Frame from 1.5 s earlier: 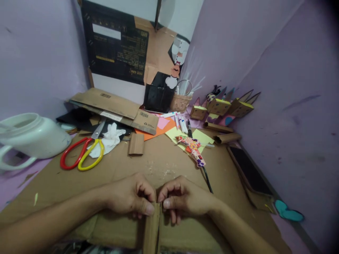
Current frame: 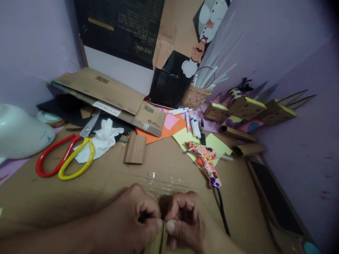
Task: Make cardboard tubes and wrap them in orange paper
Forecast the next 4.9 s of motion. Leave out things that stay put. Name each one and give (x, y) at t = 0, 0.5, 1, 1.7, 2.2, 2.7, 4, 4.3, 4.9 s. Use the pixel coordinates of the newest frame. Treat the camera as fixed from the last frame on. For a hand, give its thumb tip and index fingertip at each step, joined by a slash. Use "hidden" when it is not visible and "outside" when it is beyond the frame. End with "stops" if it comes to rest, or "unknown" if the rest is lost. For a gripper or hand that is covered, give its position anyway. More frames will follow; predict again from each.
long cardboard tube: (158, 241) (157, 243) outside (173, 231) (172, 242) (176, 205) (171, 191) stops
left hand: (156, 221)/(146, 233) (162, 222)/(146, 234) (163, 225)/(149, 236) (162, 189)/(158, 207) (164, 194)/(160, 197) (174, 200)/(166, 182) (159, 197)/(164, 179) (158, 199)/(166, 181) (160, 200)/(167, 183)
right hand: (164, 231)/(171, 224) (163, 222)/(170, 224) (160, 228)/(170, 228) (170, 201)/(151, 210) (171, 221)/(154, 213) (194, 199)/(185, 184) (189, 204)/(188, 195) (187, 199)/(185, 194) (190, 202)/(188, 199)

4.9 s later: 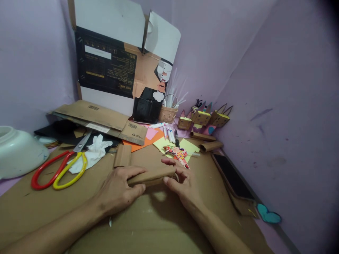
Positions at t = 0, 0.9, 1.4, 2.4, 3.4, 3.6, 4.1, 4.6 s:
long cardboard tube: (151, 176) (152, 190) (156, 193) (148, 183) (157, 208) (157, 209) (155, 212) (154, 219)
left hand: (144, 184)/(149, 175) (140, 179)/(140, 159) (138, 189)/(147, 196) (143, 189)/(146, 176) (155, 195)/(139, 198) (154, 195)/(138, 198) (153, 197)/(137, 203) (149, 212)/(139, 212)
right hand: (163, 179)/(162, 178) (156, 193)/(153, 174) (159, 208)/(158, 182) (149, 196)/(152, 192) (157, 200)/(161, 203) (157, 199)/(161, 202) (156, 200)/(162, 204) (157, 203)/(161, 204)

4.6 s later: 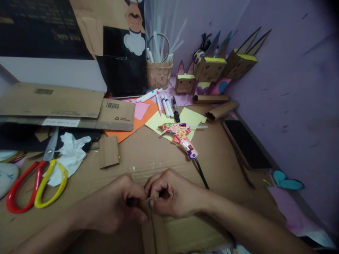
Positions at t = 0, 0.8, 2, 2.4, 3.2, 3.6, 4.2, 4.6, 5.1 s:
floral hot glue gun: (180, 131) (180, 131) (180, 131) (180, 131) (180, 131) (180, 131) (180, 131) (180, 131) (193, 127)
long cardboard tube: (153, 229) (152, 234) (153, 242) (153, 245) (153, 244) (154, 238) (152, 231) (141, 217) (130, 227)
left hand: (147, 220)/(135, 223) (142, 226)/(131, 231) (146, 235)/(125, 241) (142, 238)/(140, 247) (142, 239)/(139, 249) (145, 230)/(136, 237) (145, 220)/(127, 223) (124, 199)/(115, 205) (122, 209)/(110, 206)
right hand: (157, 205)/(160, 211) (153, 209)/(154, 215) (155, 224)/(156, 222) (153, 224)/(154, 221) (155, 221)/(153, 220) (153, 223)/(146, 214) (219, 147)/(218, 157) (191, 133)/(198, 145) (179, 169)/(175, 158)

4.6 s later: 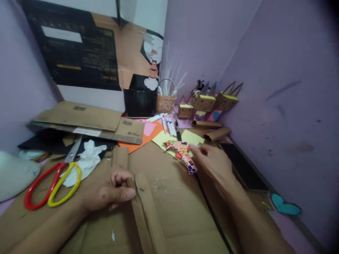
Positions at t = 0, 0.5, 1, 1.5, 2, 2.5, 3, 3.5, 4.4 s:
floral hot glue gun: (181, 149) (193, 146) (174, 189) (171, 201) (172, 200) (171, 196) (173, 194) (174, 191) (183, 152)
long cardboard tube: (148, 216) (137, 225) (140, 228) (141, 229) (143, 230) (142, 231) (143, 232) (145, 237) (145, 239)
left hand: (136, 195)/(125, 204) (134, 204)/(120, 205) (137, 204)/(123, 205) (138, 202)/(123, 205) (141, 205)/(126, 207) (141, 207)/(126, 208) (143, 210)/(127, 209) (145, 214)/(133, 214) (146, 218)/(128, 216)
right hand: (191, 149)/(197, 160) (182, 175)/(178, 169) (185, 214)/(177, 214) (181, 229)/(165, 221) (182, 230)/(165, 218) (180, 225)/(163, 211) (180, 222)/(174, 217) (179, 216)/(175, 213) (186, 155)/(191, 162)

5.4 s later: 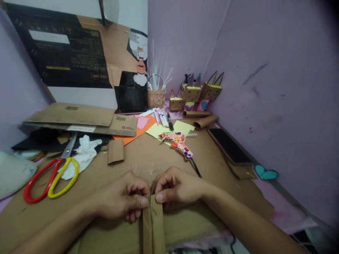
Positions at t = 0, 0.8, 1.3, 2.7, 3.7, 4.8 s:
long cardboard tube: (154, 227) (157, 206) (157, 203) (152, 200) (156, 152) (149, 156)
left hand: (155, 205)/(142, 208) (156, 185)/(148, 196) (161, 182)/(148, 193) (150, 170)/(147, 169) (147, 162)/(142, 170) (146, 160)/(144, 163)
right hand: (154, 202)/(159, 202) (154, 190)/(161, 196) (158, 189)/(160, 196) (149, 164)/(157, 156) (155, 159)/(164, 143) (157, 160)/(162, 141)

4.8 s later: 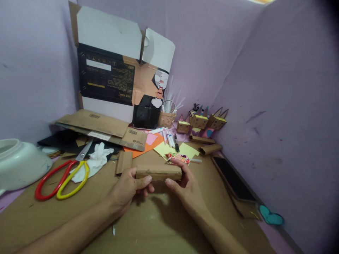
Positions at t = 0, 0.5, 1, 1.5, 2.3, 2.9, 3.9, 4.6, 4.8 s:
long cardboard tube: (158, 173) (161, 178) (163, 177) (163, 177) (160, 176) (155, 172) (160, 173) (159, 172) (150, 165)
left hand: (156, 177)/(152, 179) (158, 183)/(152, 187) (155, 178)/(150, 183) (152, 177)/(148, 184) (146, 178)/(143, 184) (145, 171)/(139, 176) (151, 181)/(147, 186) (150, 174)/(144, 177) (143, 169)/(139, 173)
right hand: (166, 179)/(171, 161) (166, 181)/(172, 171) (167, 180)/(174, 172) (167, 178)/(174, 171) (165, 178)/(171, 171) (170, 175)/(173, 180) (172, 178)/(169, 181) (179, 173)/(174, 174) (193, 165)/(191, 162)

